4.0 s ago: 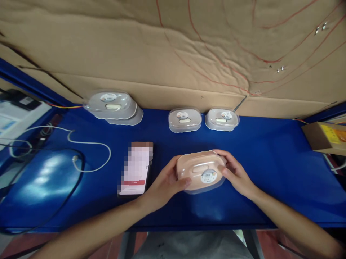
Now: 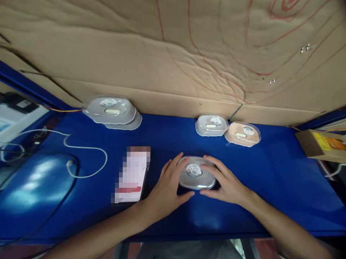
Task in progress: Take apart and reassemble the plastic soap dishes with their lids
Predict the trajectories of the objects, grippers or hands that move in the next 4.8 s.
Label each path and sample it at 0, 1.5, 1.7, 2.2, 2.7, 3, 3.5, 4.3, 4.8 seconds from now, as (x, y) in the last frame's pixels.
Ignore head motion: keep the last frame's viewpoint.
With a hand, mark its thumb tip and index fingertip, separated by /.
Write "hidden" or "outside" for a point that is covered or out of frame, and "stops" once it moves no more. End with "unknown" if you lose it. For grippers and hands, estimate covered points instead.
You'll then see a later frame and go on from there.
clear lid of gray soap dish: (196, 173) (201, 145) (201, 145) (201, 145) (201, 145) (201, 145) (201, 145) (201, 145) (204, 152)
gray slotted soap tray: (196, 176) (209, 183) (213, 170) (204, 171) (206, 172) (202, 170) (204, 180) (196, 184) (195, 185)
cream base of gray soap dish: hidden (202, 202) (202, 197) (204, 215) (199, 211) (198, 205) (202, 199) (196, 189) (193, 185)
left hand: (189, 188)/(188, 159) (190, 213)/(199, 176) (189, 212)/(203, 185) (191, 243)/(197, 208) (190, 190)/(199, 180) (188, 184)/(193, 181) (192, 196)/(197, 194) (189, 200)/(197, 178) (187, 200)/(196, 174)
right hand: (202, 190)/(200, 166) (214, 198)/(205, 175) (214, 186)/(209, 167) (208, 191)/(201, 172) (202, 245)/(205, 227) (202, 228)/(205, 223) (207, 220)/(203, 203) (202, 206)/(191, 196) (210, 171)/(207, 156)

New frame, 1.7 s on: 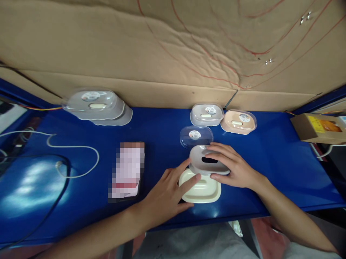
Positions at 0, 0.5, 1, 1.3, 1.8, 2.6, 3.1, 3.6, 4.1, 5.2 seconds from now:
clear lid of gray soap dish: (197, 137) (197, 137) (197, 137) (197, 137) (197, 137) (197, 137) (199, 143) (202, 149) (194, 158) (191, 163)
gray slotted soap tray: (209, 160) (201, 162) (202, 162) (199, 161) (201, 171) (194, 175) (192, 176) (191, 172) (192, 170) (191, 167)
cream base of gray soap dish: (200, 187) (203, 203) (197, 200) (196, 195) (199, 189) (193, 180) (191, 176) (190, 172) (192, 169) hidden
left hand: (188, 201)/(200, 176) (191, 229)/(195, 197) (187, 181)/(196, 171) (185, 175)/(189, 172) (189, 187)/(194, 184) (187, 190)/(194, 169) (185, 190)/(193, 166) (186, 188)/(186, 157) (188, 184)/(178, 157) (188, 181)/(186, 153)
right hand: (211, 175)/(205, 158) (205, 181)/(198, 163) (202, 231)/(204, 214) (201, 215)/(204, 210) (205, 208)/(200, 192) (200, 195)/(189, 187) (207, 162)/(203, 147) (216, 160)/(211, 145) (209, 177)/(207, 160) (204, 178)/(195, 173)

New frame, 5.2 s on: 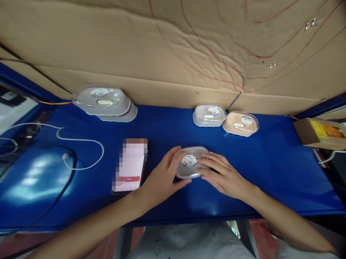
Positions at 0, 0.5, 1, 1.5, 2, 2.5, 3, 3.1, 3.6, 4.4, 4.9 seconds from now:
clear lid of gray soap dish: (192, 161) (191, 159) (176, 118) (170, 112) stops
gray slotted soap tray: (192, 165) (190, 162) (176, 121) (170, 115) stops
cream base of gray soap dish: hidden hidden (175, 120) (170, 115) stops
clear lid of light gray soap dish: (209, 114) (209, 114) (209, 114) (213, 115) (203, 173) (209, 148) (202, 166) (203, 166) (208, 161) (214, 148) (219, 140)
light gray slotted soap tray: (209, 117) (209, 117) (209, 117) (212, 119) (203, 177) (204, 180) (201, 170) (202, 169) (204, 165) (205, 157) (205, 164)
cream base of light gray soap dish: (209, 117) (209, 117) (209, 117) (205, 142) (199, 174) (203, 178) (200, 169) (201, 169) (200, 179) (204, 190) (202, 197)
left hand: (188, 179)/(187, 151) (186, 173)/(189, 149) (166, 129)/(172, 113) (206, 128)/(211, 113) (197, 191)/(199, 162) (190, 194)/(201, 165) (195, 187)/(186, 153) (196, 189)/(186, 152) (197, 192)/(186, 150) (194, 209)/(203, 185) (194, 212)/(198, 191)
right hand: (204, 177)/(196, 171) (202, 176)/(193, 161) (212, 159)/(206, 148) (216, 157)/(210, 147) (207, 192)/(201, 163) (211, 161)/(210, 142) (208, 189)/(203, 158) (208, 188)/(204, 159) (214, 176)/(211, 153) (214, 169)/(216, 143) (217, 154)/(220, 135)

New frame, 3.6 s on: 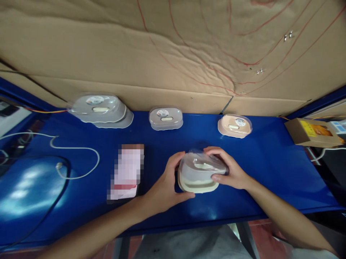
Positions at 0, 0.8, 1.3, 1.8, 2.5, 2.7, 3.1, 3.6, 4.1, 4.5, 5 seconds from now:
clear lid of light gray soap dish: (204, 164) (210, 151) (214, 142) (208, 141) (209, 140) (209, 140) (209, 140) (209, 140) (211, 143) (193, 163) (193, 164)
light gray slotted soap tray: (201, 168) (201, 160) (202, 167) (202, 167) (198, 162) (205, 161) (201, 182) (199, 180) (194, 171) (192, 166) (192, 167)
cream base of light gray soap dish: (198, 183) (202, 193) (200, 200) (200, 204) (200, 196) (198, 192) (199, 181) (198, 179) (192, 170) (189, 165) (189, 166)
left hand: (195, 195)/(183, 154) (193, 214)/(200, 188) (192, 217)/(196, 195) (192, 223)/(199, 196) (194, 212)/(192, 192) (194, 204)/(190, 190) (189, 195)/(199, 174) (189, 194)/(197, 171) (188, 188)/(190, 162) (188, 180)/(183, 153) (188, 182)/(187, 153)
right hand: (211, 178)/(207, 155) (211, 171)/(212, 146) (213, 156)/(215, 138) (213, 150)/(206, 141) (205, 179)/(199, 161) (210, 179)/(205, 160) (208, 202)/(199, 176) (207, 207)/(197, 173) (214, 153)/(213, 139) (204, 180)/(197, 164) (203, 181)/(194, 167)

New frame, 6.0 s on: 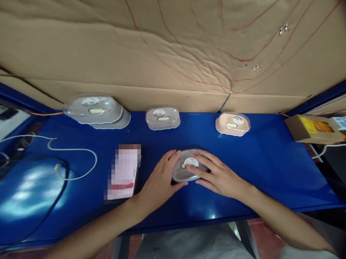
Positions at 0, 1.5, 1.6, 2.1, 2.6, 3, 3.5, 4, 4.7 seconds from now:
clear lid of peach soap dish: (234, 123) (234, 123) (234, 123) (234, 123) (234, 123) (234, 123) (216, 141) (204, 152) (201, 141)
peach slotted soap tray: (232, 125) (232, 125) (232, 125) (232, 125) (232, 125) (232, 125) (214, 143) (200, 172) (199, 172)
cream base of peach soap dish: (232, 125) (232, 125) (232, 125) (232, 125) (232, 125) (232, 125) (216, 144) (199, 172) (198, 171)
clear lid of light gray soap dish: (189, 165) (190, 157) (193, 149) (190, 124) (191, 122) (193, 116) stops
light gray slotted soap tray: (188, 167) (189, 160) (192, 152) (189, 128) (190, 125) (192, 119) stops
cream base of light gray soap dish: (185, 166) (188, 160) (191, 151) (189, 128) (191, 128) (192, 119) stops
left hand: (184, 181)/(181, 151) (185, 179)/(181, 153) (184, 177)/(182, 154) (182, 177)/(187, 158) (181, 178)/(189, 163) (178, 175)/(187, 164) (180, 175)/(186, 156) (182, 187)/(191, 161) (182, 185)/(191, 164)
right hand: (197, 181)/(187, 167) (200, 171)/(190, 160) (202, 163)/(193, 151) (197, 136)/(192, 122) (200, 133)/(196, 121) (201, 127)/(198, 110) (217, 155)/(214, 134) (206, 163)/(202, 144) (205, 192)/(193, 159)

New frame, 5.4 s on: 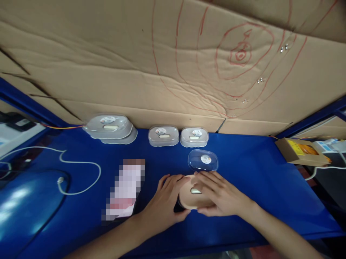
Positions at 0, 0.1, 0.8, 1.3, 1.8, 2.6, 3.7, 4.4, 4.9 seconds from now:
peach slotted soap tray: (195, 192) (194, 192) (207, 180) (197, 183) (197, 182) (196, 204) (196, 200) (198, 202) (194, 198)
cream base of peach soap dish: (195, 191) (194, 190) (197, 200) (201, 231) (200, 226) (192, 224) hidden hidden (192, 209)
left hand: (184, 206)/(190, 179) (182, 205)/(190, 179) (181, 208)/(190, 179) (189, 255)/(188, 224) (191, 255)/(187, 222) (189, 226)/(195, 213) (184, 217)/(191, 187) (185, 218)/(195, 184) (189, 219)/(193, 182)
right hand: (199, 210)/(193, 187) (198, 206)/(191, 186) (209, 197)/(201, 174) (199, 205)/(192, 177) (203, 202)/(194, 181) (199, 232)/(197, 224) (202, 216)/(203, 217) (203, 217)/(197, 216) (198, 215)/(192, 211)

